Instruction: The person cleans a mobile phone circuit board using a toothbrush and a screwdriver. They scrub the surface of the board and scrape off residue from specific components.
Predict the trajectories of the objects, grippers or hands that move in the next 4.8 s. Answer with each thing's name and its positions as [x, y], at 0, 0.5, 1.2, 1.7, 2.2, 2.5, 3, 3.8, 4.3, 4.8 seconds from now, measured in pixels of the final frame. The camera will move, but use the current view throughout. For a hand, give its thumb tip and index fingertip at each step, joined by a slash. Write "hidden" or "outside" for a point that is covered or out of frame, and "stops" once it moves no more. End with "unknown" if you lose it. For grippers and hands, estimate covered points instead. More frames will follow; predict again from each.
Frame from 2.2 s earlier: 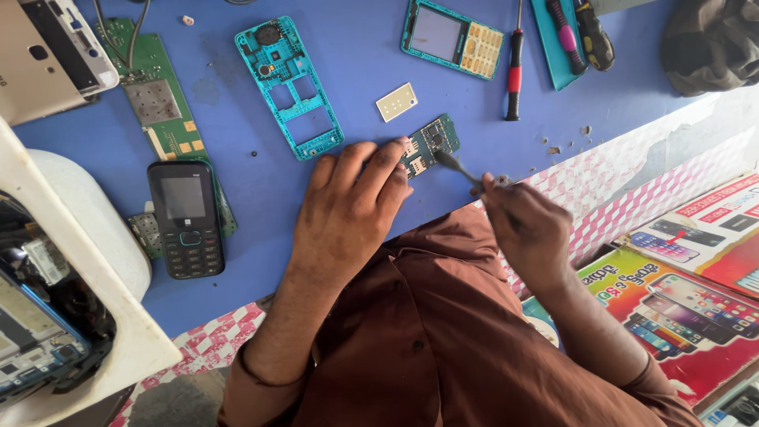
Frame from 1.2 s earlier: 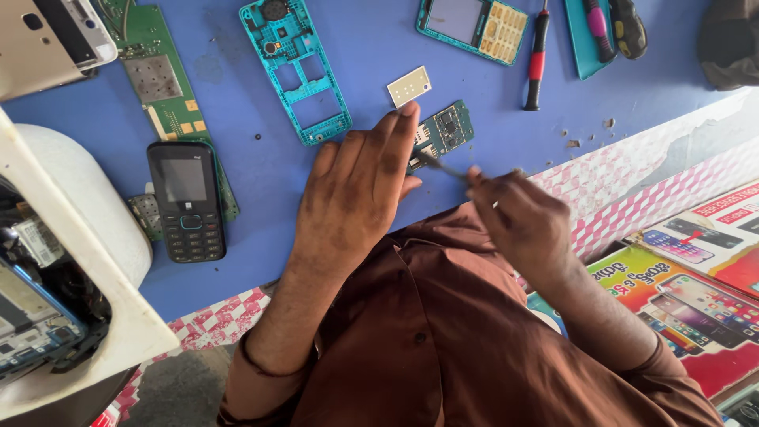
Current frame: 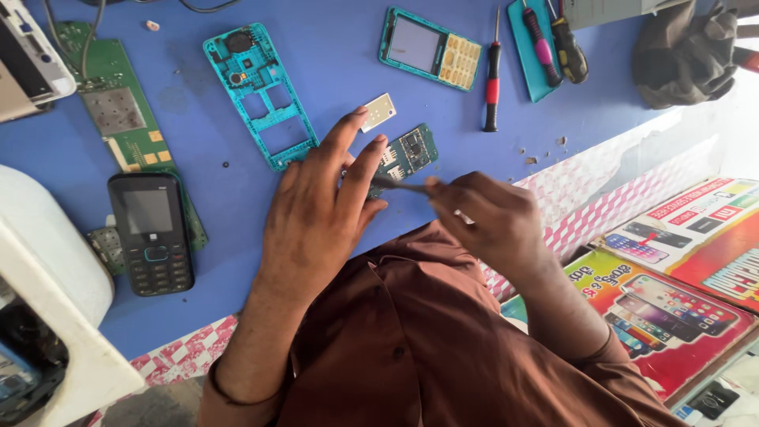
small dark green phone circuit board: [394, 160] [391, 162] [399, 147] [401, 150] [401, 147] [403, 154] [406, 157] [405, 161] [402, 160] [405, 171]
dark toothbrush: [425, 190] [422, 189] [438, 191] [443, 190] [445, 177] [454, 176] [475, 153] [489, 149] [485, 160] [518, 184]
left hand: [386, 206]/[380, 141] [376, 203]/[373, 141] [385, 203]/[378, 159] [389, 202]/[380, 162] [387, 198]/[379, 164] [387, 197]/[382, 167] [389, 200]/[382, 168] [391, 207]/[380, 176] [386, 195]/[374, 172] [386, 203]/[377, 179]
right hand: [443, 191]/[445, 183] [421, 197]/[426, 190] [444, 201]/[444, 184] [451, 201]/[451, 187] [453, 186]/[455, 169] [465, 183]/[466, 168] [471, 168]/[475, 152] [485, 166]/[492, 155] [490, 179]/[493, 168] [491, 183]/[516, 146]

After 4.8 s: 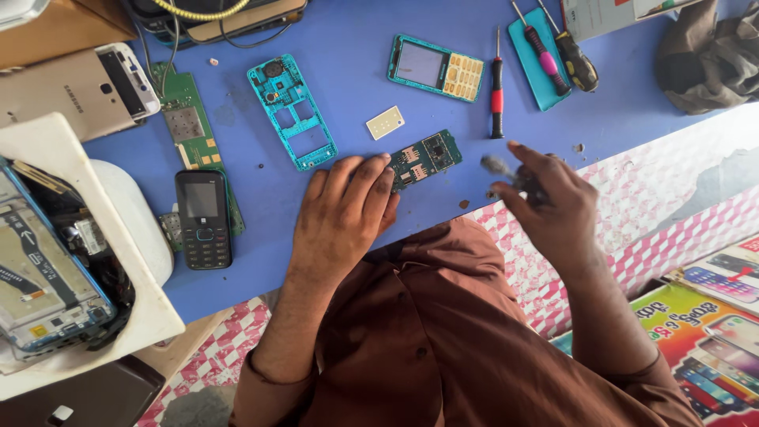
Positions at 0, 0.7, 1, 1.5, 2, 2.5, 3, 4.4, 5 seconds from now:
small dark green phone circuit board: [409, 164] [412, 172] [412, 164] [403, 163] [407, 165] [403, 167] [401, 165] [386, 167] [384, 169]
dark toothbrush: [522, 180] [475, 155] [458, 167] [434, 179] [446, 176] [456, 164] [427, 183] [454, 166] [434, 169]
left hand: [394, 193]/[385, 170] [406, 192]/[388, 164] [406, 196]/[394, 164] [398, 192]/[384, 146] [401, 193]/[387, 146] [399, 192]/[387, 150] [397, 193]/[383, 147] [384, 201]/[368, 159] [379, 195]/[364, 148]
right hand: [496, 180]/[517, 144] [481, 171]/[478, 126] [481, 187]/[457, 156] [469, 198]/[443, 167] [463, 204]/[441, 171] [470, 195]/[450, 161] [459, 196]/[433, 166] [473, 193]/[450, 162] [453, 200]/[428, 165]

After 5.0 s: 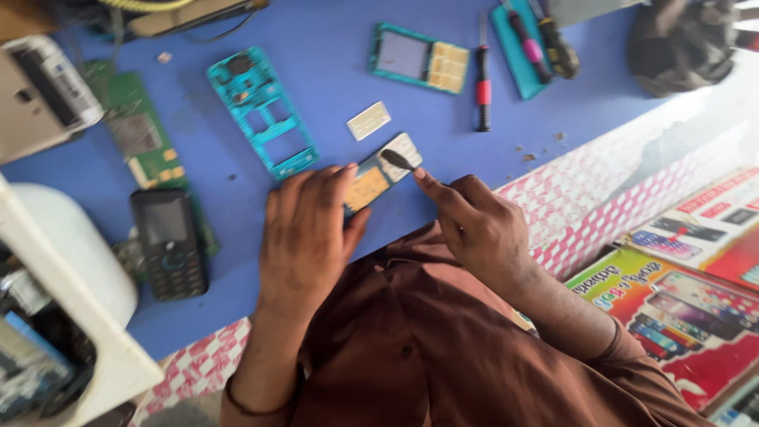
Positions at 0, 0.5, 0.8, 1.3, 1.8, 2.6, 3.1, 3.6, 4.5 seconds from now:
dark toothbrush: [421, 174] [439, 164] [442, 160] [417, 182] [416, 184] [431, 157] [396, 195] [408, 173] [449, 163]
left hand: [365, 208]/[348, 163] [366, 199]/[348, 154] [362, 205]/[347, 161] [376, 202]/[356, 159] [373, 204]/[351, 162] [369, 205]/[348, 161] [370, 211]/[336, 154] [369, 211]/[334, 155] [363, 198]/[347, 172]
right hand: [442, 205]/[416, 172] [440, 216]/[437, 166] [433, 207]/[428, 166] [440, 208]/[425, 170] [443, 207]/[418, 176] [449, 187]/[424, 157] [429, 211]/[397, 183] [425, 208]/[393, 180] [464, 187]/[441, 165]

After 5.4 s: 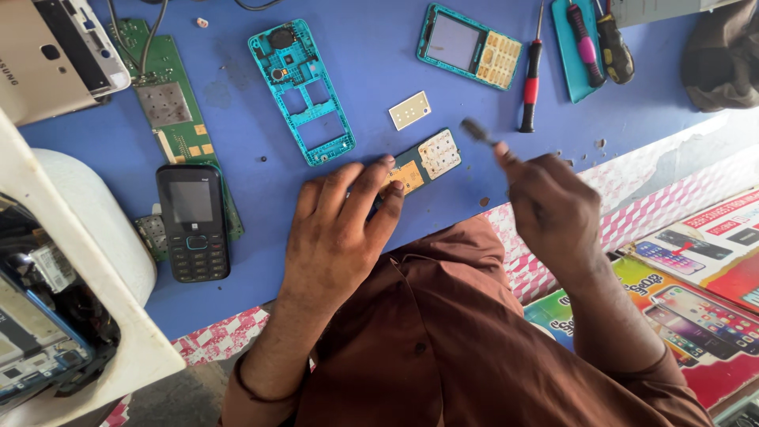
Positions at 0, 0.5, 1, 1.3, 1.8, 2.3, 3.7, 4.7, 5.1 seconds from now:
small dark green phone circuit board: [406, 176] [407, 175] [407, 178] [408, 177] [407, 175] [407, 176] [412, 180] [420, 181] [414, 187]
dark toothbrush: [503, 151] [489, 172] [489, 180] [480, 158] [464, 177] [463, 160] [480, 184] [442, 208] [477, 178]
left hand: [390, 201]/[390, 186] [391, 200]/[392, 185] [391, 198]/[391, 185] [392, 200]/[391, 189] [393, 198]/[391, 189] [392, 200]/[392, 186] [399, 200]/[395, 178] [413, 195]/[405, 166] [414, 193]/[398, 162]
right hand: [518, 172]/[498, 144] [506, 194]/[488, 169] [506, 204]/[488, 176] [496, 182]/[482, 154] [479, 198]/[462, 171] [479, 181]/[461, 157] [491, 202]/[477, 182] [463, 221]/[446, 197] [479, 203]/[468, 182]

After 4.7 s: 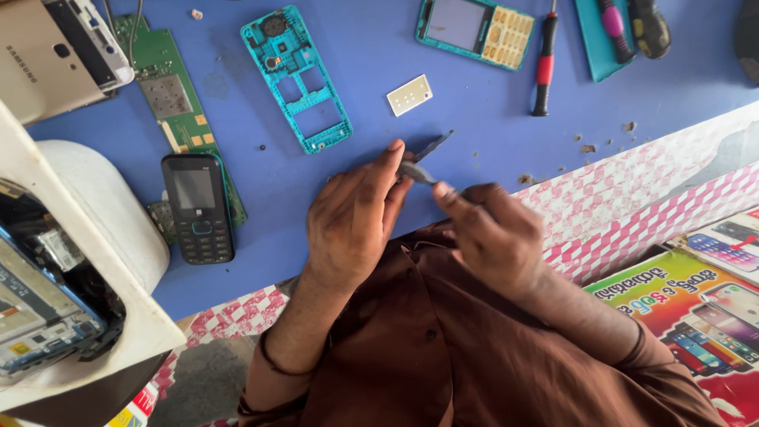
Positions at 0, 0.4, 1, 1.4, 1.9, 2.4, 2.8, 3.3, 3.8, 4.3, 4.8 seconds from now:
small dark green phone circuit board: [413, 160] [406, 166] [411, 159] [424, 161] [426, 157] [424, 153] [424, 157] [422, 157] [422, 155] [426, 159] [432, 164]
dark toothbrush: [442, 190] [480, 158] [482, 170] [477, 156] [451, 177] [505, 137] [479, 174] [489, 167] [493, 167] [495, 167] [448, 192]
left hand: [409, 175]/[393, 144] [410, 174]/[386, 139] [409, 173]/[392, 142] [416, 184]/[398, 139] [424, 198]/[405, 153] [417, 190]/[409, 155] [416, 194]/[409, 158] [412, 196]/[405, 161] [412, 196]/[403, 168] [418, 201]/[402, 149] [421, 202]/[401, 149]
right hand: [466, 204]/[444, 178] [483, 185]/[468, 162] [488, 191]/[474, 168] [491, 181]/[474, 152] [478, 192]/[453, 168] [513, 167]/[493, 144] [513, 184]/[489, 164] [513, 184]/[493, 162] [508, 188]/[489, 167] [511, 190]/[490, 169] [473, 212]/[449, 190]

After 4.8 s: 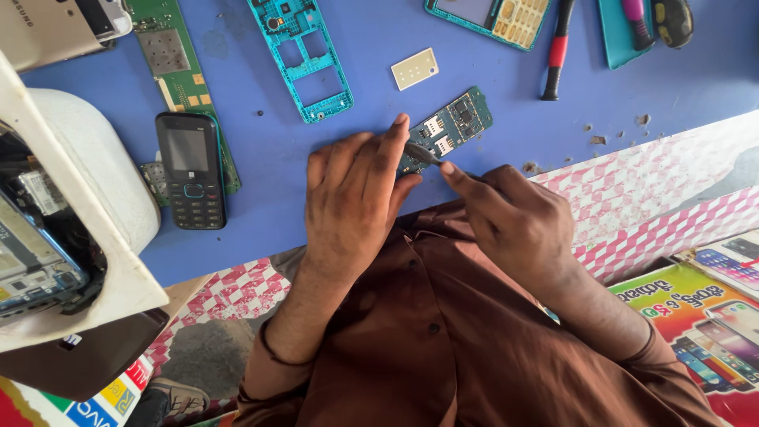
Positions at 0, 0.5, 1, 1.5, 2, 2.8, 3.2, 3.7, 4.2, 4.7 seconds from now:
dark toothbrush: [449, 170] [462, 183] [495, 166] [460, 167] [523, 113] [505, 133] [504, 139] [485, 137] [483, 141] [485, 134]
left hand: [421, 178]/[403, 118] [419, 177]/[401, 118] [416, 172]/[405, 121] [414, 169]/[407, 122] [415, 165]/[414, 135] [410, 157]/[411, 142] [410, 156]/[411, 141] [408, 157]/[409, 142] stops
right hand: [475, 193]/[451, 167] [478, 198]/[460, 175] [498, 178]/[494, 169] [493, 175]/[474, 159] [522, 142]/[510, 121] [517, 159]/[499, 133] [513, 165]/[498, 143] [507, 160]/[490, 134] [504, 164]/[483, 135] [500, 166]/[485, 131]

